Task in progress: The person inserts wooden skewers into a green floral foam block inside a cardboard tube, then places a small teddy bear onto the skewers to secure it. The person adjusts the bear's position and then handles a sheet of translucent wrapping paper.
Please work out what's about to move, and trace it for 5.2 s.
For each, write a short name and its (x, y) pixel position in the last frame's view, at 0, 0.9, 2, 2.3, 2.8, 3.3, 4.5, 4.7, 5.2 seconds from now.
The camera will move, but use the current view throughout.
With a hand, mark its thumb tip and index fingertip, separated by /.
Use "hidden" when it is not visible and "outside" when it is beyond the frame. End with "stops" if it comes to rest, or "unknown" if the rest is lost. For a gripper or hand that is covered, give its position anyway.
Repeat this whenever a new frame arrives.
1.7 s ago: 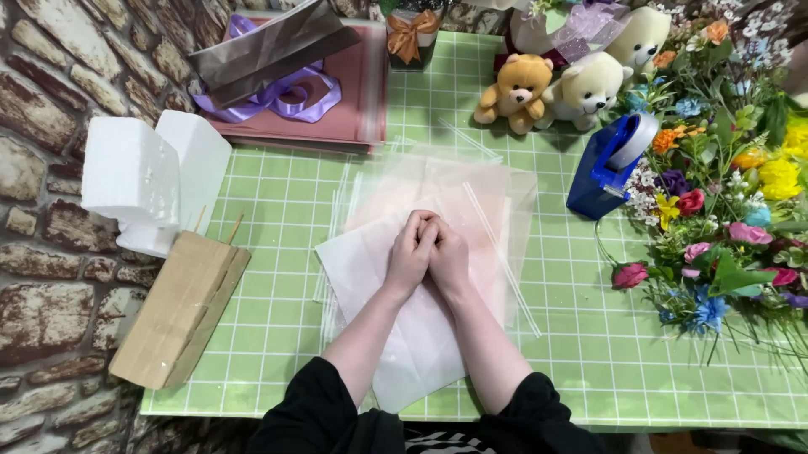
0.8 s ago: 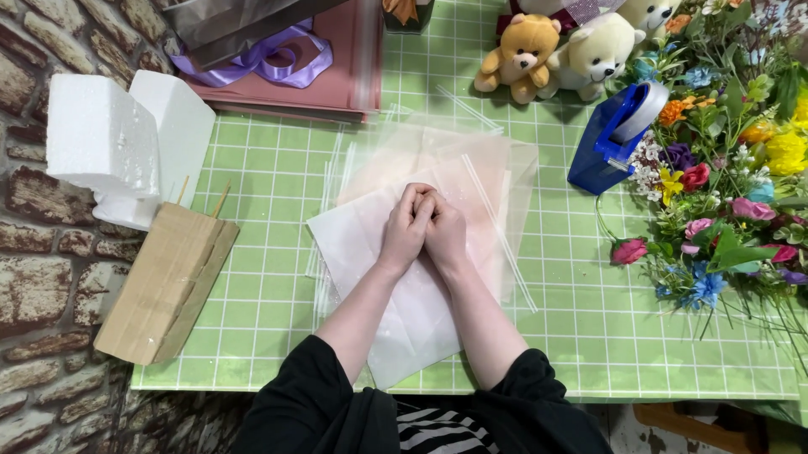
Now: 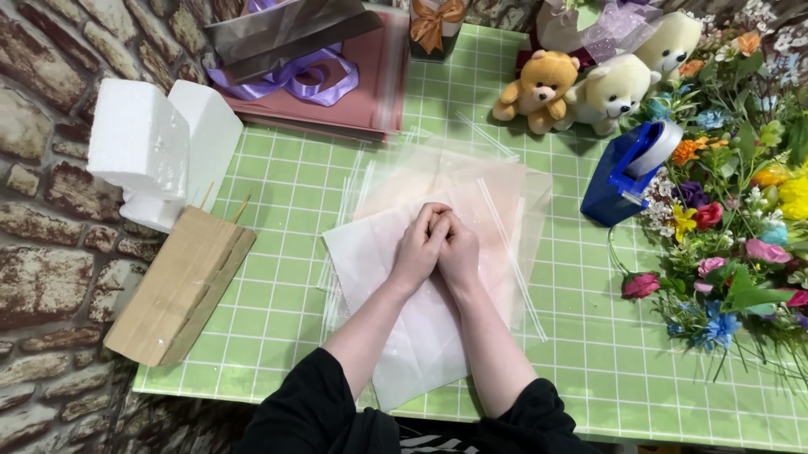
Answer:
cardboard tube with green floral foam: (181, 288) (181, 288) (181, 288) (181, 288) (181, 288) (181, 288) (292, 264) (359, 268) (369, 274)
pink pearl-dotted mesh sheet: hidden hidden hidden hidden (453, 265) (644, 241) (494, 211) stops
translucent white wrapping sheet: (423, 303) (423, 303) (453, 271) (441, 274) (431, 279) (428, 264) (430, 225) stops
wooden skewer: hidden hidden hidden hidden hidden hidden hidden (440, 240) (534, 250)
wooden skewer: (206, 195) (206, 195) (206, 195) (206, 195) (206, 195) (206, 195) (364, 191) (423, 201) (445, 215)
wooden skewer: (241, 208) (241, 208) (241, 208) (241, 208) (241, 208) (241, 208) (371, 219) (440, 215) (456, 227)
left hand: (447, 216)/(449, 209) (394, 253)/(375, 205) (435, 288)/(419, 233) (436, 286)/(420, 234) (422, 279)/(413, 240) (433, 258)/(425, 215) (330, 275)/(269, 229) (396, 288)/(354, 230) (405, 298)/(377, 234)
right hand: (434, 223)/(435, 234) (504, 236)/(540, 211) (524, 234)/(495, 231) (461, 273)/(469, 238) (458, 246)/(458, 243) (714, 217)/(696, 193) (447, 254)/(442, 229) (441, 252)/(437, 249) (601, 235)/(592, 235)

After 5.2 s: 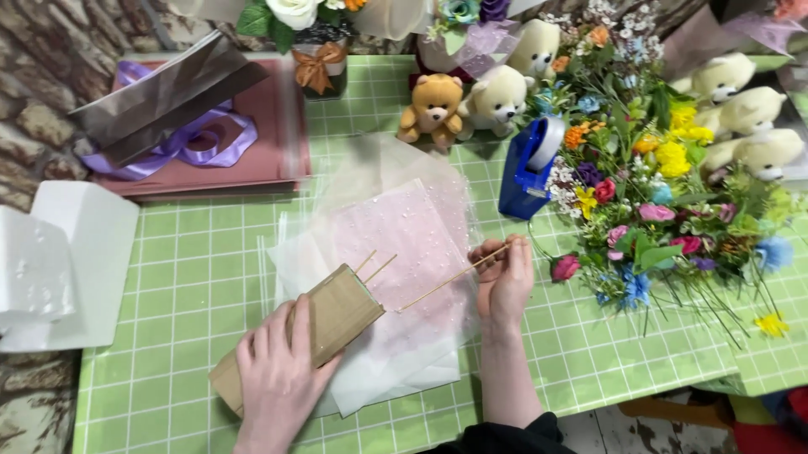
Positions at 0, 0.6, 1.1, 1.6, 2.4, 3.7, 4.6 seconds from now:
cardboard tube with green floral foam: (307, 334) (348, 342) (360, 328) (356, 340) (382, 297) (396, 305) (325, 258)
wooden skewer: (454, 276) (456, 306) (449, 311) (491, 297) (559, 272) stops
wooden skewer: (365, 262) (438, 271) (462, 304) (498, 291) (564, 280) stops
wooden skewer: (380, 269) (426, 291) (430, 271) (466, 283) (556, 285) stops
left hand: (347, 351)/(300, 299) (377, 361)/(350, 306) (396, 348)/(349, 295) (387, 368)/(350, 305) (368, 290)/(344, 256) (414, 355)/(341, 270) (273, 237)/(242, 227)
right hand: (516, 240)/(508, 242) (477, 248)/(463, 253) (451, 253)/(429, 255) (559, 244)/(535, 252) (397, 302)/(392, 256) (410, 350)/(415, 276) (448, 258)/(443, 252)

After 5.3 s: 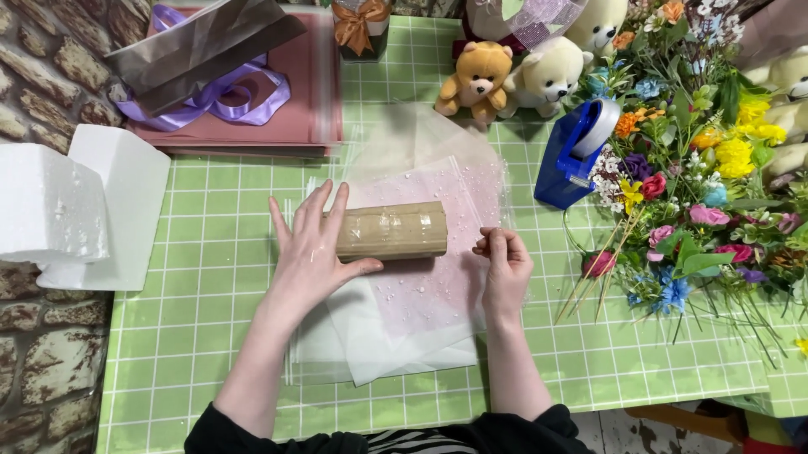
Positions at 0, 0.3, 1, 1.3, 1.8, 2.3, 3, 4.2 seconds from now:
cardboard tube with green floral foam: (372, 232) (376, 232) (397, 241) stops
strip of clear tape: hidden hidden hidden hidden (583, 183) (606, 204) (584, 199) (584, 168)
left hand: (386, 268)/(344, 186) (364, 264)/(352, 207) (403, 271)/(394, 216) (405, 274)/(395, 223) (405, 270)/(395, 220) (406, 271)/(396, 220) (409, 271)/(396, 219) (406, 268)/(391, 216)
right hand: (496, 232)/(486, 230) (493, 232)/(494, 219) (455, 240)/(467, 208) (566, 201)/(584, 186) (587, 193)/(591, 192) (620, 227)/(622, 231) (589, 224)/(595, 224) (584, 169)/(584, 174)

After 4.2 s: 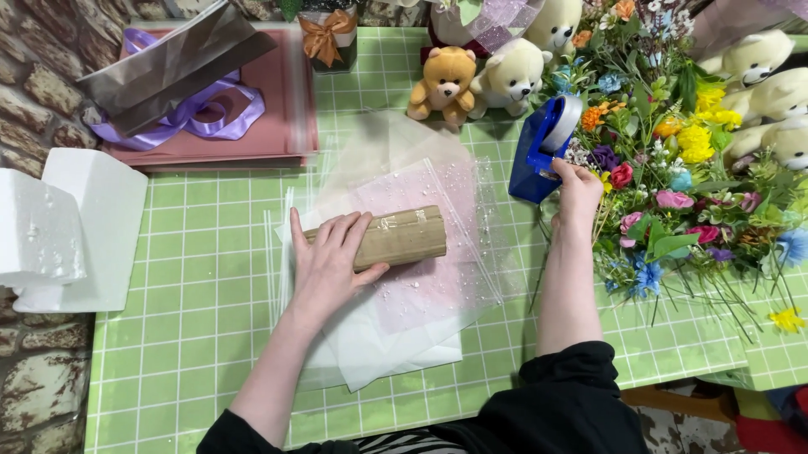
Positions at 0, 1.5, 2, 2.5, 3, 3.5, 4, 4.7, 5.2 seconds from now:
cardboard tube with green floral foam: (375, 241) (370, 233) (370, 233) (370, 233) (370, 233) (370, 233) (369, 234) (348, 218) (307, 190)
strip of clear tape: (553, 159) (527, 229) (536, 225) (434, 204) (424, 217) (417, 230) (419, 224) hidden hidden
left hand: (386, 266)/(368, 216) (539, 184)/(540, 193) (562, 180)/(558, 188) (424, 162)/(425, 159) (417, 178)/(417, 172) (406, 200)/(408, 202) (409, 200)/(401, 189) (408, 232)/(397, 162) (298, 206)/(244, 157)
right hand: (553, 160)/(554, 165) (521, 261)/(519, 270) (524, 260)/(520, 273) (450, 255)/(447, 248) (432, 263)/(441, 252) (424, 262)/(428, 259) (426, 257)/(434, 259) (425, 252)/(429, 250) (445, 257)/(444, 253)

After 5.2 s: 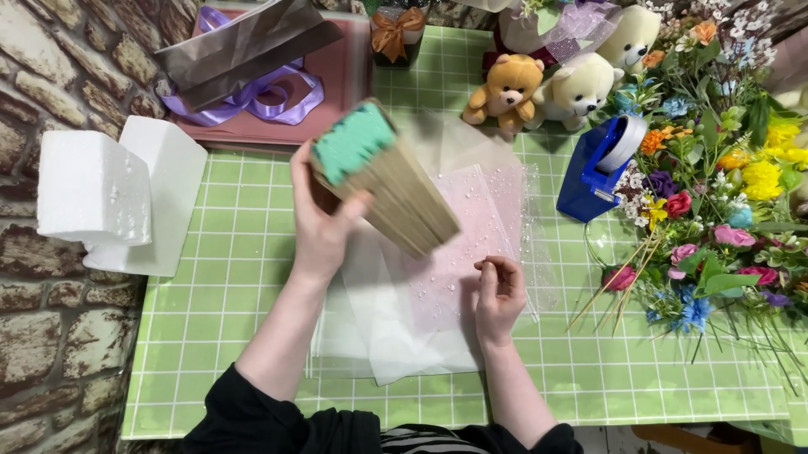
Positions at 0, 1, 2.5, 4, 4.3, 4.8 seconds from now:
cardboard tube with green floral foam: (383, 183) (336, 185) (401, 216) (451, 227) (467, 232) (468, 230)
wooden skewer: (606, 281) (606, 281) (617, 285) (617, 222) (618, 212) (648, 185)
left hand: (369, 197)/(322, 143) (351, 229)/(283, 155) (419, 263)/(341, 207) (459, 267)/(412, 205) (460, 275)/(431, 203) (467, 270)/(432, 203)
right hand: (489, 264)/(489, 260) (444, 269)/(463, 240) (623, 275)/(644, 273) (632, 226)/(634, 213) (601, 215)/(604, 206) (614, 186)/(620, 188)

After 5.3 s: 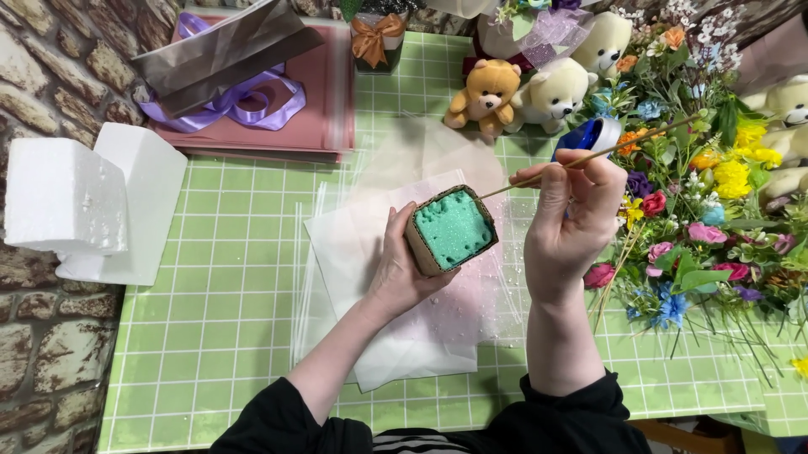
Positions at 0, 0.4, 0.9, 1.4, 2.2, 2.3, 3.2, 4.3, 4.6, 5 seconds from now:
wooden skewer: (587, 158) (560, 142) (535, 143) (516, 153) (490, 170) (489, 171) (484, 171) (468, 183) stops
wooden skewer: (609, 288) (609, 288) (609, 288) (609, 288) (609, 288) (609, 288) (609, 288) (622, 264) stops
right hand: (556, 165)/(560, 154) (530, 159)/(532, 147) (509, 158)/(505, 153) (487, 170)/(482, 175) (467, 187)/(471, 194) (467, 187)/(469, 192) (490, 157)/(489, 165) (602, 252)/(608, 253) (597, 282)/(612, 292) (603, 289)/(609, 294)

